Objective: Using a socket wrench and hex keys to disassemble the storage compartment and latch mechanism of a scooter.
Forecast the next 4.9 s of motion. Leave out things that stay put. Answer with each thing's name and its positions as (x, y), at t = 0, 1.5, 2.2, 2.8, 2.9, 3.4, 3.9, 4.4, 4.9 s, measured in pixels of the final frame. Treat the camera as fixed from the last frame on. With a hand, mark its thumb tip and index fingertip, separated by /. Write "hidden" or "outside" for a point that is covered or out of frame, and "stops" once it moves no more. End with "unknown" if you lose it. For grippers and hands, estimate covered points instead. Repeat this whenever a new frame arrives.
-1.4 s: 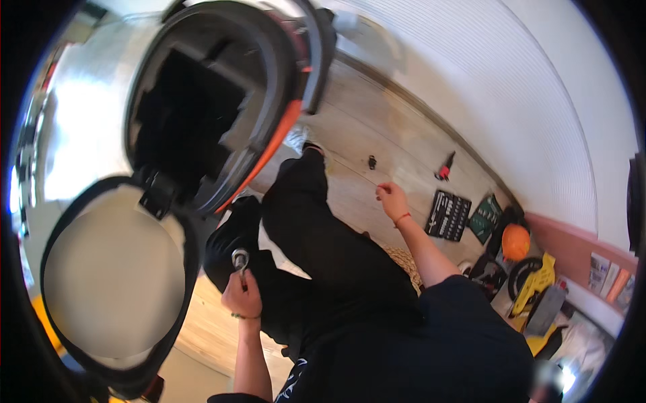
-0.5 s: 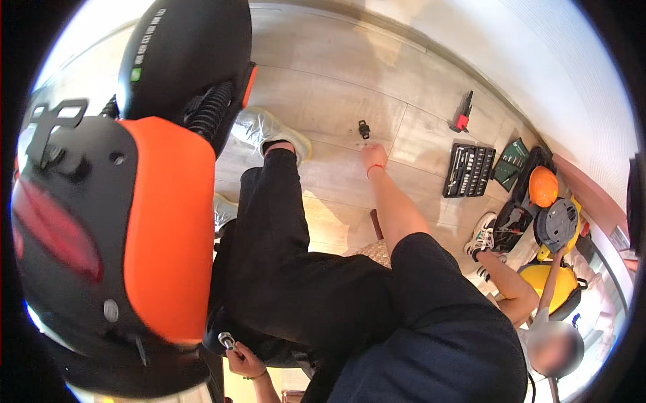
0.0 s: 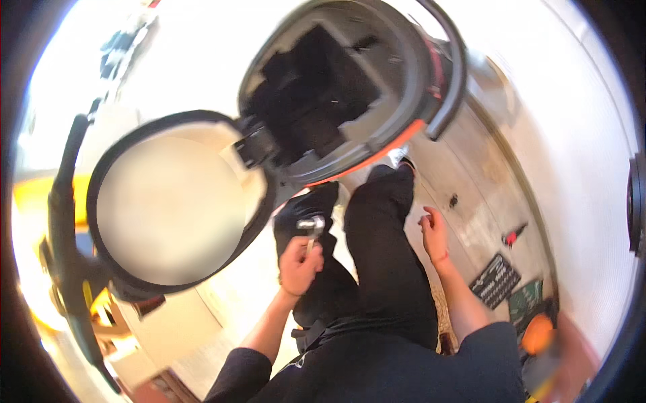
ratchet socket wrench with black grip: (312, 238) (270, 148) (243, 158) (245, 164) (240, 172) (245, 166) (249, 161) (241, 176) (264, 177)
left hand: (317, 248)/(316, 245) (305, 233)/(301, 221) (292, 207)/(288, 200) (287, 212)/(284, 202) (286, 212)/(283, 202) (285, 213)/(276, 197) (289, 217)/(282, 201) (297, 220)/(291, 201) (291, 219)/(280, 199)
right hand: (422, 218)/(423, 210) (266, 153)/(272, 140) (236, 156)/(251, 160) (229, 164)/(255, 166) (226, 169)/(249, 172) (227, 171)/(241, 172) (218, 164)/(228, 166) (221, 194)/(227, 192) (269, 211)/(260, 198)

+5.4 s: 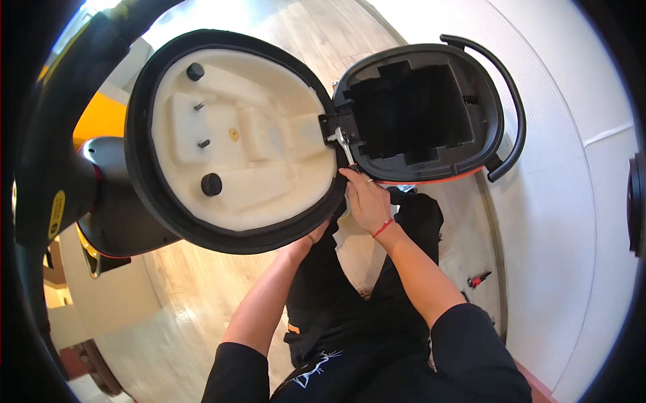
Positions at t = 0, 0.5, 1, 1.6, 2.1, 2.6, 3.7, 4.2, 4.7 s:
ratchet socket wrench with black grip: (350, 159) (363, 138) (340, 140) (351, 150) (359, 158) (360, 150) (336, 129) (342, 117) (341, 116)
left hand: (327, 211)/(322, 191) (335, 203)/(330, 183) (332, 197)/(327, 176) (327, 197)/(327, 182) (327, 204)/(312, 182) (334, 201)/(326, 183) (332, 199)/(329, 179) (334, 199)/(320, 177) (320, 195)/(305, 175)
right hand: (350, 185)/(344, 169) (360, 139)/(358, 134) (334, 141)/(344, 139) (315, 144)/(326, 156) (362, 188)/(351, 174) (366, 175)/(360, 159) (307, 100)/(329, 108) (309, 82)/(331, 98) (309, 83)/(327, 96)

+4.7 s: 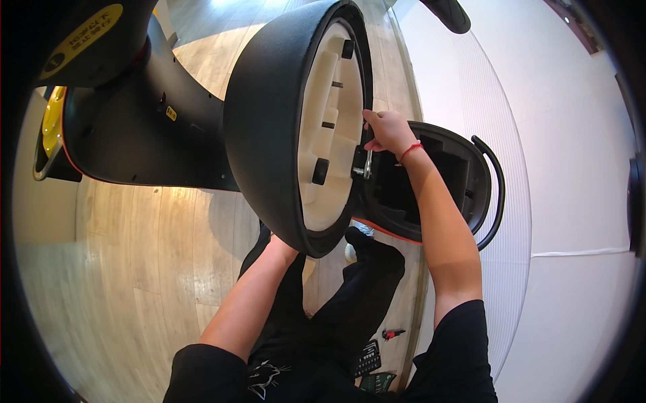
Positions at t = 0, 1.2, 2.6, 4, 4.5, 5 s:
ratchet socket wrench with black grip: (369, 153) (368, 187) (374, 158) (371, 192) (362, 192) (375, 195)
left hand: (316, 211)/(306, 185) (313, 214)/(311, 197) (321, 215)/(312, 188) (307, 223)/(312, 203) (309, 224)/(312, 205) (297, 242)/(281, 211)
right hand: (363, 111)/(366, 130) (367, 203)/(362, 195) (365, 153)/(371, 156) (360, 206)/(363, 198) (354, 204)/(355, 196) (369, 208)/(367, 199)

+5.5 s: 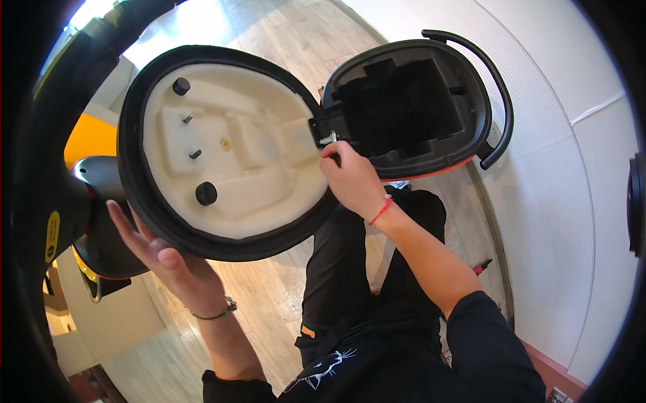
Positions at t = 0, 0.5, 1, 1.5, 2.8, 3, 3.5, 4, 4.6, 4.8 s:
left hand: (163, 244)/(117, 200) (179, 217)/(120, 175) (172, 221)/(122, 179) unknown
right hand: (328, 157)/(327, 154) (301, 178)/(310, 177) (339, 189)/(336, 161) (345, 171)/(346, 154) (314, 160)/(328, 152) (316, 166)/(327, 151) (350, 190)/(346, 159) (341, 175)/(346, 151) (348, 171)/(352, 154) (339, 169)/(344, 155)

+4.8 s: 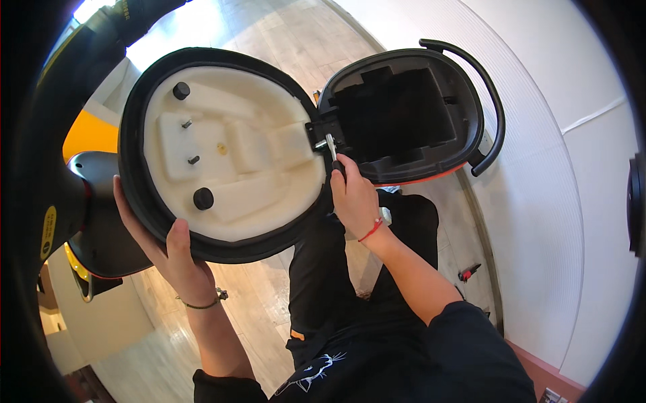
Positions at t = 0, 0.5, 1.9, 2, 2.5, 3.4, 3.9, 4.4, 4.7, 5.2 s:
ratchet socket wrench with black grip: (334, 157) (329, 157) (322, 134) (326, 133) (329, 132) (333, 159) (338, 164) (339, 165) (340, 168) (336, 156)
right hand: (335, 173)/(340, 159) (316, 169)/(334, 156) (306, 137)/(320, 138) (311, 135)/(323, 137) (319, 130)/(327, 133) (328, 173)/(340, 174) (339, 196)/(348, 158) (340, 196)/(343, 161) (342, 191)/(345, 165) (332, 172)/(336, 153)

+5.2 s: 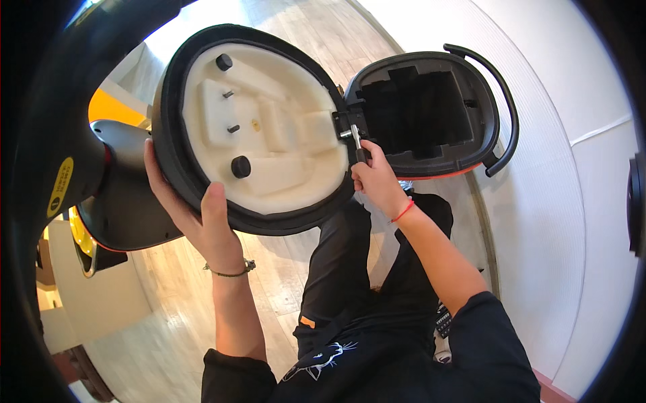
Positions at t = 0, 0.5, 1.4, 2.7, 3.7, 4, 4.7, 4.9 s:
ratchet socket wrench with black grip: (358, 147) (366, 143) (343, 140) (360, 155) (373, 131) (369, 119) (353, 108) (354, 106)
left hand: (215, 180)/(153, 142) (221, 176)/(154, 143) (230, 180)/(157, 141) (211, 183)/(150, 147) (226, 180)/(157, 144) (235, 181)/(161, 143) (238, 185)/(159, 148) (240, 186)/(160, 151)
right hand: (354, 161)/(357, 145) (365, 151)/(368, 140) (332, 141)/(342, 150) (360, 176)/(365, 149) (379, 137)/(372, 132) (359, 115)/(362, 117) (343, 94)/(346, 104) (343, 93)/(345, 102)

